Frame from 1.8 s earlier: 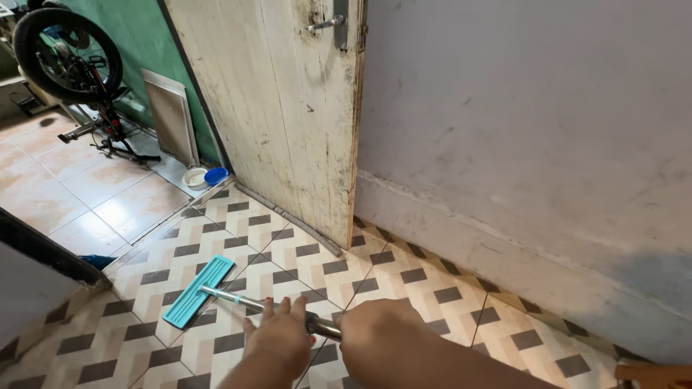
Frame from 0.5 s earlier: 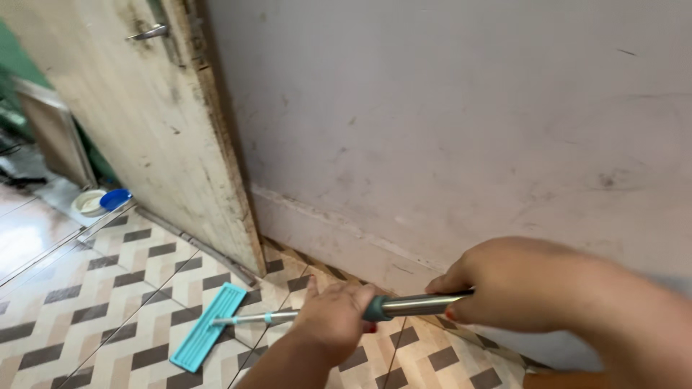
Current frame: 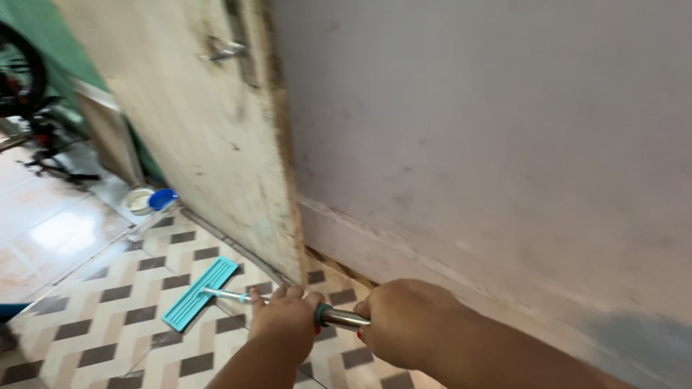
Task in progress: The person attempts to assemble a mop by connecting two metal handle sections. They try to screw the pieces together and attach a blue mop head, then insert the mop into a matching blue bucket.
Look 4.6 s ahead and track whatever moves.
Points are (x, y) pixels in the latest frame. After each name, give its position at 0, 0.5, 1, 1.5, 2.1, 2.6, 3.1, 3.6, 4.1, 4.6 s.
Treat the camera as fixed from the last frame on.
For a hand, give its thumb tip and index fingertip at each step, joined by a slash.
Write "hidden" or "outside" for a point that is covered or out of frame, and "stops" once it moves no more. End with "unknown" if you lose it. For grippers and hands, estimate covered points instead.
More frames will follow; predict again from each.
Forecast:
turquoise flat mop with metal handle: (243, 298) (184, 245) (179, 257) (250, 374) outside outside outside outside outside outside
left hand: (315, 327)/(315, 307) (232, 285)/(241, 244) (235, 305)/(240, 260) (367, 359)/(357, 344) outside outside outside outside outside outside
right hand: (365, 338)/(355, 327) (256, 257)/(259, 262) (268, 286)/(263, 281) (495, 339)/(420, 349) outside outside outside outside outside outside

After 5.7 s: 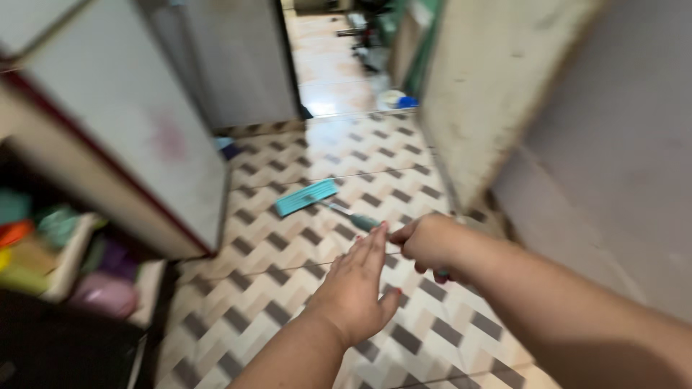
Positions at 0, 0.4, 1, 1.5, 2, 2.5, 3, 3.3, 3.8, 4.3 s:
turquoise flat mop with metal handle: (348, 215) (100, 226) (115, 237) (265, 178) (99, 231) (239, 199) (298, 222) (143, 283) (142, 340) (337, 263)
left hand: (395, 290)/(383, 223) (92, 212)/(79, 182) (41, 226)/(36, 261) (244, 203)/(234, 208) (0, 218)/(8, 212) (194, 198)/(194, 192) (270, 232)/(270, 223) (38, 279)/(42, 280) outside/(13, 319) (303, 248)/(275, 251)
right hand: (407, 252)/(386, 244) (128, 213)/(130, 245) (159, 261)/(157, 234) (284, 211)/(262, 192) (156, 240)/(144, 241) (265, 202)/(257, 206) (318, 222)/(311, 223) (192, 299)/(189, 277) (208, 335)/(190, 318) (357, 269)/(351, 255)

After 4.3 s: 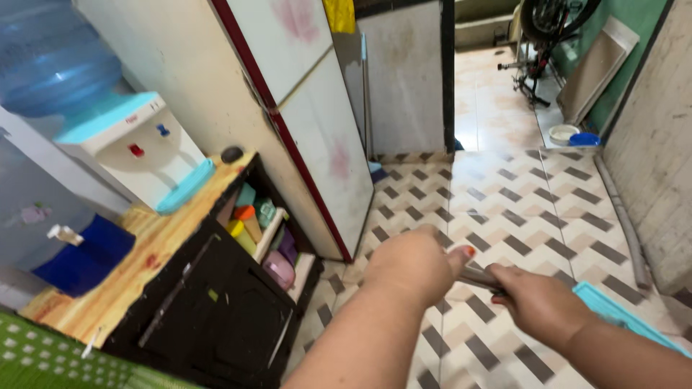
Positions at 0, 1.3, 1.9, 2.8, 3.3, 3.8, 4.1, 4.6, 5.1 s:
turquoise flat mop with metal handle: (482, 280) (520, 317) (349, 370) outside outside outside outside outside outside
left hand: (464, 254)/(432, 253) (501, 304)/(468, 294) (293, 354)/(282, 341) outside outside outside outside outside outside
right hand: (497, 294)/(491, 279) (536, 332)/(524, 310) outside/(380, 361) outside outside outside outside outside outside

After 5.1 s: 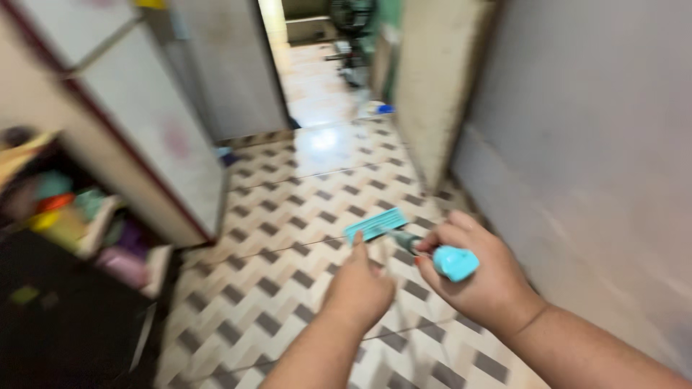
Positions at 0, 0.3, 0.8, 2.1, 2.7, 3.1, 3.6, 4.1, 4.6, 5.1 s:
turquoise flat mop with metal handle: (404, 240) (434, 269) (480, 257) (368, 206) (294, 219) (321, 215) (289, 241) (320, 257) (365, 248) (244, 327)
left hand: (387, 280)/(353, 230) (439, 290)/(426, 269) (471, 271)/(460, 251) (374, 232)/(361, 216) (294, 240)/(291, 221) (335, 229)/(322, 222) (295, 261)/(289, 250) (325, 278)/(323, 263) (376, 269)/(370, 263) (314, 352)/(298, 316)
right hand: (420, 260)/(425, 250) (506, 275)/(491, 262) (629, 206)/(608, 213) (427, 179)/(423, 190) (327, 201)/(329, 209) (365, 177)/(367, 190) (339, 199)/(336, 209) (361, 217)/(371, 229) (422, 205)/(433, 216) (346, 333)/(359, 336)

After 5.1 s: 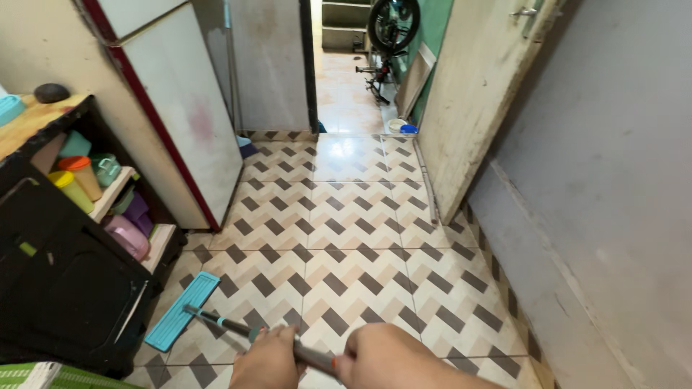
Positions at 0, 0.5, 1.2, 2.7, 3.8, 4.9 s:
turquoise flat mop with metal handle: (236, 328) (352, 352) (278, 368) outside outside (484, 354)
left hand: (302, 369)/(291, 325) (508, 388)/(481, 363) outside/(340, 384) outside outside outside
right hand: (342, 361)/(354, 367) outside outside outside outside outside

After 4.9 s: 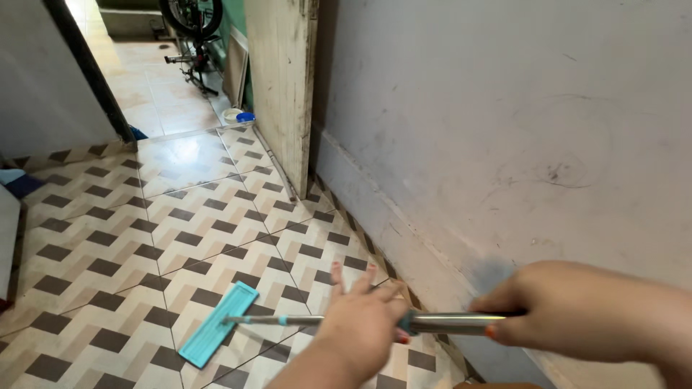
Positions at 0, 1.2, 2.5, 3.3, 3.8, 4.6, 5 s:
turquoise flat mop with metal handle: (301, 320) (347, 291) (371, 299) (292, 274) outside outside (198, 277)
left hand: (402, 336)/(401, 319) (447, 313)/(446, 311) (501, 335)/(498, 319) (341, 345)/(316, 271) outside outside (151, 300)/(148, 291)
right hand: (496, 330)/(472, 320) (531, 316)/(520, 311) (566, 328)/(545, 322) (327, 302)/(321, 306) outside outside (202, 301)/(208, 288)

